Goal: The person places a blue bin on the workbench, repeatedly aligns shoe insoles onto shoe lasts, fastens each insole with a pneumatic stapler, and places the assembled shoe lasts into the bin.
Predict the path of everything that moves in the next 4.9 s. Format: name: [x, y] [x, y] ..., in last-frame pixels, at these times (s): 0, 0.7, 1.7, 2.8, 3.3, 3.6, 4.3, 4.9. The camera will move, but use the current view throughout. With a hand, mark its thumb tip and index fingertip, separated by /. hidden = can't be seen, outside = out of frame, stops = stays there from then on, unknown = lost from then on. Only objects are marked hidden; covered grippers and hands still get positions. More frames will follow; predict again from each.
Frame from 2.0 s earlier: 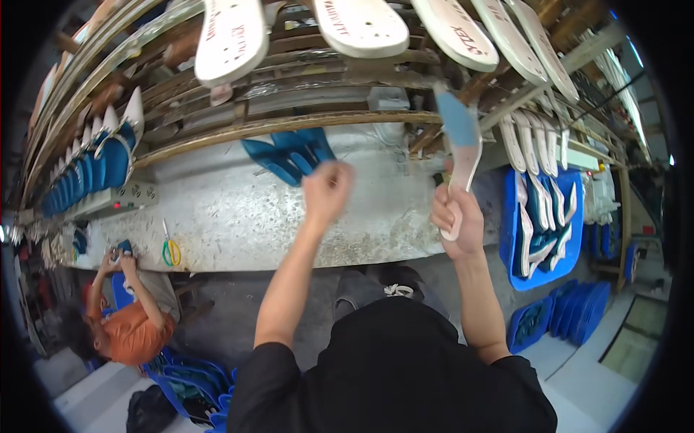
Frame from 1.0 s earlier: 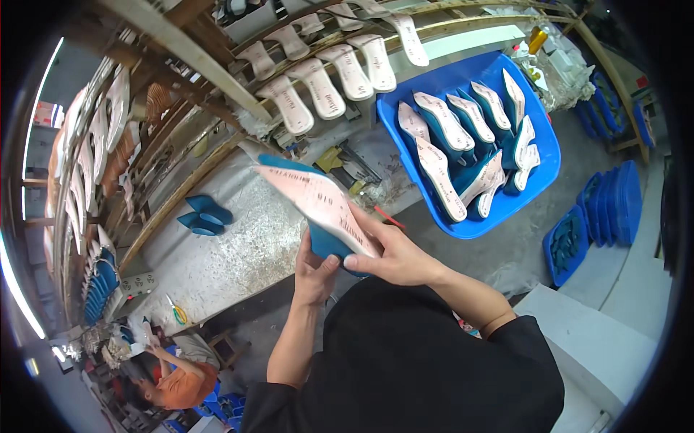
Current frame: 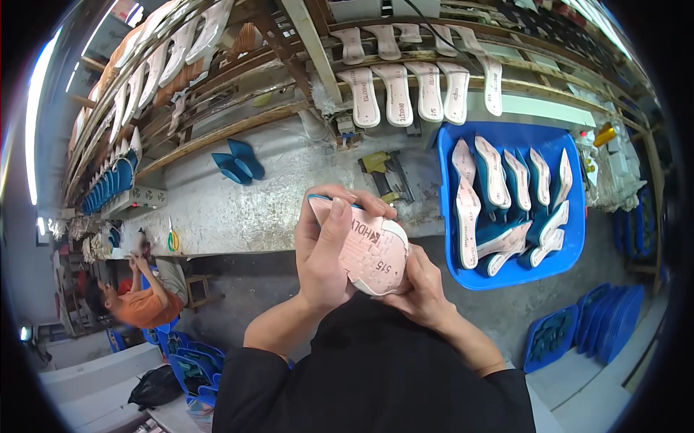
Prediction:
pink insole: [363, 247] [303, 220] [281, 225] [576, 207] [568, 216] stops
teal shoe last: [338, 201] [318, 215] [300, 233] [567, 210] hidden hidden hidden hidden
pink insole: hidden hidden hidden hidden hidden [161, 116] [171, 132] [265, 140]
yellow pneumatic stapler: [385, 175] [385, 175] [367, 189] [405, 184] stops
left hand: [339, 207]/[351, 198] [268, 172]/[272, 175] [261, 191]/[265, 192] [452, 209]/[448, 202] [450, 212]/[446, 202] [162, 123]/[170, 123] [169, 130]/[182, 137] [244, 153]/[236, 158]
right hand: [376, 298]/[395, 249] [365, 177]/[386, 155] [351, 190]/[352, 189] [570, 228]/[581, 214] [513, 236]/[525, 219] [360, 214]/[370, 192] [206, 181]/[218, 154] [270, 157]/[260, 151]

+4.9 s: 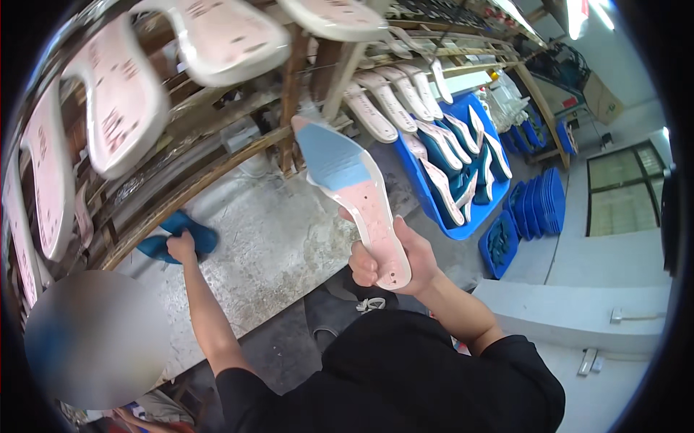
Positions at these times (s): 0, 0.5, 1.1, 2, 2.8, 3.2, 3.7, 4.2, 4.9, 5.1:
pink insole: [358, 195] [431, 198] [524, 224] [439, 236] [337, 276] [326, 284] [374, 233] [492, 168] stops
teal shoe last: [192, 232] [364, 231] [430, 204] [421, 242] [331, 301] [348, 283] [366, 261] [479, 172] hidden hidden
yellow pneumatic stapler: [374, 187] [374, 187] [374, 187] [374, 187] [367, 247] [368, 205] [360, 189] stops
left hand: [186, 226]/[176, 236] [412, 235]/[390, 209] [545, 197]/[533, 188] [399, 198]/[410, 199] [294, 248]/[304, 249] [283, 259]/[293, 259] [328, 206]/[339, 206] [429, 183]/[421, 183] [203, 213]/[209, 209] [74, 250]/[89, 242]
right hand: [398, 213]/[345, 211] [455, 243]/[431, 211] [497, 265]/[507, 223] [458, 251]/[434, 212] [381, 257]/[369, 259] [361, 211]/[357, 210] [396, 249]/[376, 215] [488, 188]/[500, 175] [457, 213]/[457, 195] [409, 232]/[405, 212]

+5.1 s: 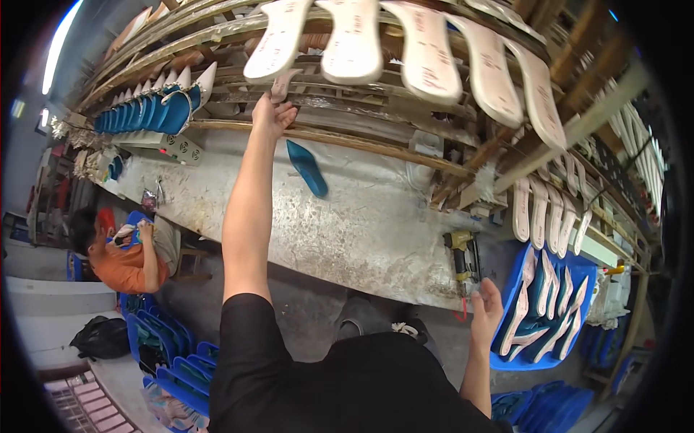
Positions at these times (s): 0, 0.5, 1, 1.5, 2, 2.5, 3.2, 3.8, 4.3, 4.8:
pink insole: [282, 87] [418, 177] [496, 242] [538, 283] [587, 329] [579, 323] [449, 276] [414, 277] [396, 268] [393, 267]
teal shoe last: [307, 169] [307, 169] [320, 173] [455, 289] [534, 286] [519, 278] [431, 284] [382, 295] [393, 289] [384, 281]
yellow pneumatic stapler: [463, 255] [463, 255] [463, 255] [463, 255] [463, 255] [463, 255] [458, 246] [433, 284] [444, 249] [416, 209]
left hand: [267, 89]/[277, 97] [367, 253]/[360, 249] [324, 177]/[321, 170] [472, 310]/[471, 272] [572, 299]/[572, 298] [562, 294]/[563, 294] [409, 226]/[414, 231] [394, 236]/[396, 240] [366, 234]/[370, 237] [353, 232]/[360, 235]
right hand: [476, 294]/[485, 280] [413, 196]/[407, 179] [494, 273]/[461, 248] [484, 318]/[506, 282] [504, 354]/[538, 320] [492, 351]/[527, 312] [449, 255]/[465, 244] [431, 300]/[424, 293] [433, 248]/[432, 246] [407, 209]/[433, 204]

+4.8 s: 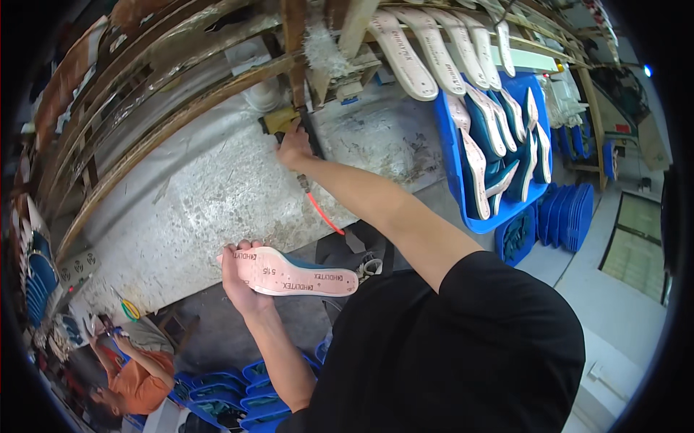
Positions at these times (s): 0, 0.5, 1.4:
pink insole: [287, 275] [448, 182] [522, 153]
teal shoe last: [304, 262] [446, 207] [525, 158]
left hand: [226, 250]/[234, 248] [375, 129]/[404, 133] [459, 158]/[454, 152]
right hand: [278, 144]/[304, 115] [457, 232]/[458, 194] [503, 176]/[519, 158]

